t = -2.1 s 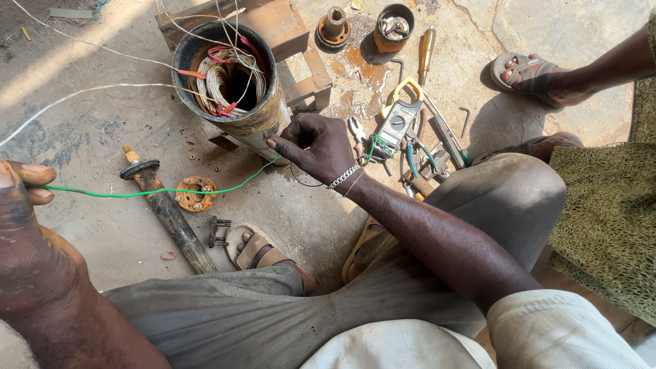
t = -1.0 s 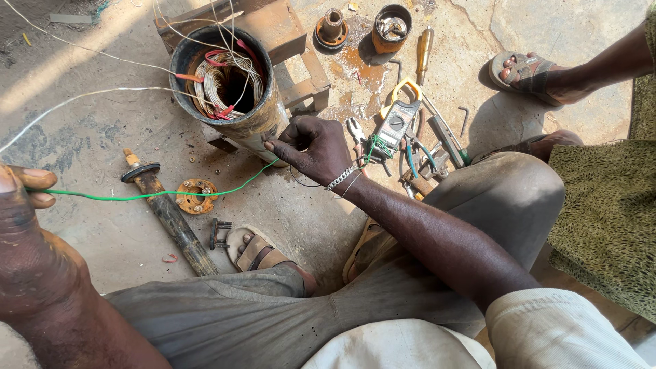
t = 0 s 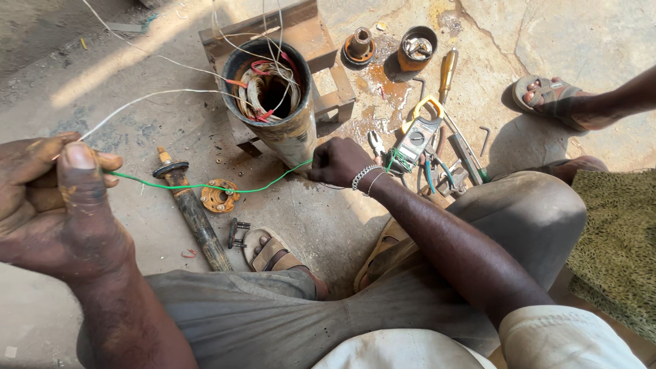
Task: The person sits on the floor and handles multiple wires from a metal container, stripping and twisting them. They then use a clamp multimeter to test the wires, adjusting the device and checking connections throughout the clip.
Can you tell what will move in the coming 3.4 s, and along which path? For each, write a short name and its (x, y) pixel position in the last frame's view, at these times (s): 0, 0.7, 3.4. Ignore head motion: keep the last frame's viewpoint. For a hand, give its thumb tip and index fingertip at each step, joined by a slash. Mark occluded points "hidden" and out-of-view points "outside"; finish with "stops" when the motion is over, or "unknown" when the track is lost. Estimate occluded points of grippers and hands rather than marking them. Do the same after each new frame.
black test lead: (330, 187) (313, 172) (322, 188)
white motor lead wire: hidden (168, 93) (168, 121)
right hand: (303, 171)/(319, 169) (312, 193)/(334, 184) (301, 154)/(318, 153)

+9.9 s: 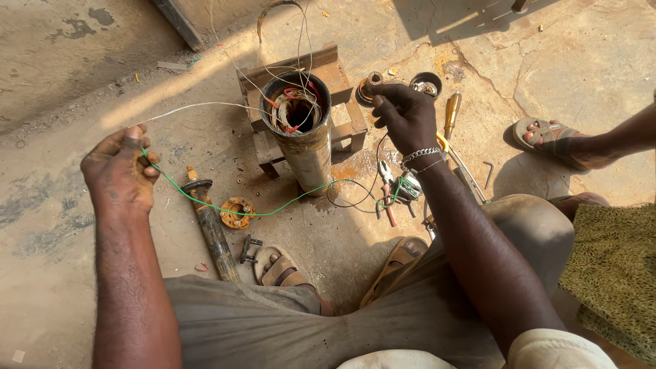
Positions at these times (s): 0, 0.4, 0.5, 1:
green test lead: (246, 214) (285, 211) (288, 207) (306, 184)
black test lead: (373, 182) (357, 126) (352, 115) (345, 98)
thin cream motor lead wire: (306, 36) (306, 36) outside outside
left hand: (142, 121)/(142, 120) (255, 180)/(252, 173) (264, 177)/(260, 169) (280, 186)/(277, 180)
right hand: (365, 89)/(363, 82) (353, 4)/outside outside outside

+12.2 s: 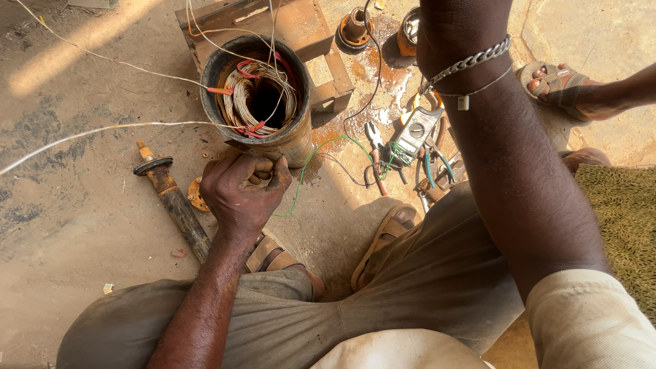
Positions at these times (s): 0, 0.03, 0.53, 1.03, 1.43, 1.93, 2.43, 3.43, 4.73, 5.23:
green test lead: (311, 159) (311, 159) (311, 159) (310, 156) (310, 152) (304, 153) (338, 177) (336, 247) (369, 176) (383, 173)
black test lead: hidden hidden hidden hidden (384, 65) (356, 84) (295, 231) (327, 208) (449, 110) (382, 182)
left hand: (284, 163)/(267, 172) (284, 163)/(267, 172) (283, 162)/(267, 173) (284, 162)/(267, 172) (283, 159)/(267, 170) (287, 152)/(270, 162) (315, 166)/(306, 163) (324, 191)/(302, 199) (311, 185)/(334, 201) (357, 245)/(343, 234)

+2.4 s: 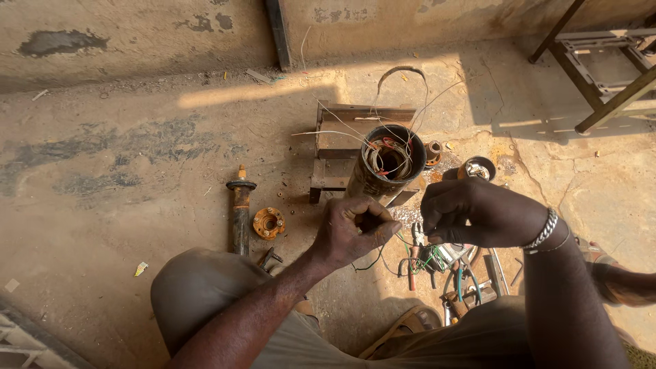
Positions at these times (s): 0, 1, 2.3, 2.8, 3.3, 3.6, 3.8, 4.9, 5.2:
clamp multimeter with yellow jaws: (451, 249) (451, 249) (451, 249) (466, 239) (451, 231) (510, 184) (567, 181) (385, 235) (401, 258)
green test lead: (404, 246) (383, 302) (431, 254) (452, 249) (439, 231) (488, 196) (555, 262) (353, 329) (378, 325)
black test lead: (367, 266) (392, 263) (515, 220) (449, 255) (434, 236) (487, 217) (526, 273) (341, 343) (364, 334)
left hand: (395, 228)/(388, 224) (398, 247)/(378, 247) (392, 237)/(395, 263) (418, 294)/(403, 285) (388, 287)/(382, 271) (420, 280)/(414, 262) (444, 276)/(438, 242) (364, 249)/(401, 240) (370, 271)/(403, 272)
right hand: (431, 242)/(428, 233) (412, 279)/(412, 268) (541, 189)/(547, 196) (451, 251)/(481, 231) (436, 218)/(466, 221) (516, 164)/(519, 153) (566, 209)/(570, 157) (469, 311)/(467, 289) (400, 301)/(401, 283)

